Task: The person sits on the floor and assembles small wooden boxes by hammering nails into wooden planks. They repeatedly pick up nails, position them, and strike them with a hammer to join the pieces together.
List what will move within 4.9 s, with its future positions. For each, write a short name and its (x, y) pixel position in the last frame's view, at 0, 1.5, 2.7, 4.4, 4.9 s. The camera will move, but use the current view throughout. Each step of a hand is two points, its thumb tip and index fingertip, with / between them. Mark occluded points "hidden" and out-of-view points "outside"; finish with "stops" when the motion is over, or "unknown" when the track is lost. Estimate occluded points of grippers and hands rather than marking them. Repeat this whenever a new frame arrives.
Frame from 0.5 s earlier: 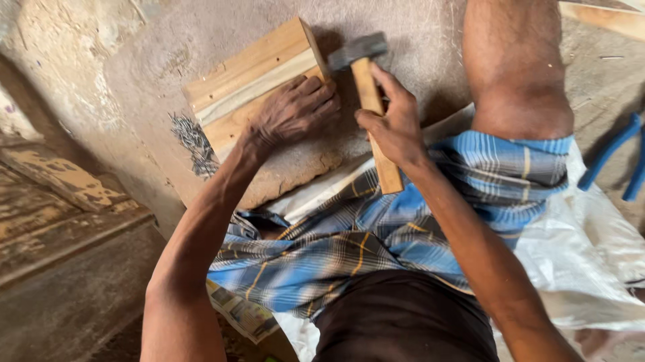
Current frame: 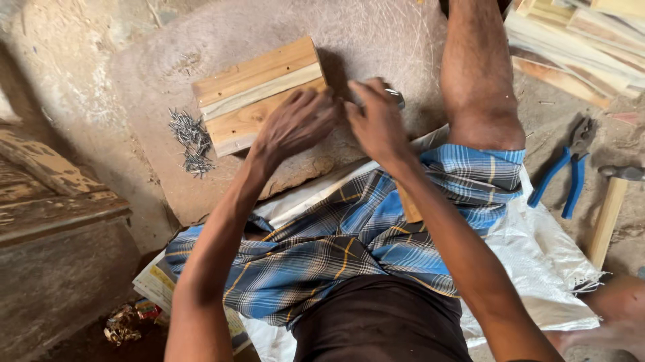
hammer with wooden handle and dark metal head: (397, 161) (405, 125) (405, 146) (364, 82) (357, 84)
left hand: (324, 121)/(322, 99) (232, 117)/(225, 112) (229, 101)/(228, 91) unknown
right hand: (351, 110)/(353, 85) (386, 148)/(410, 114) (387, 167)/(411, 132) (375, 128)/(369, 81) (374, 112)/(360, 72)

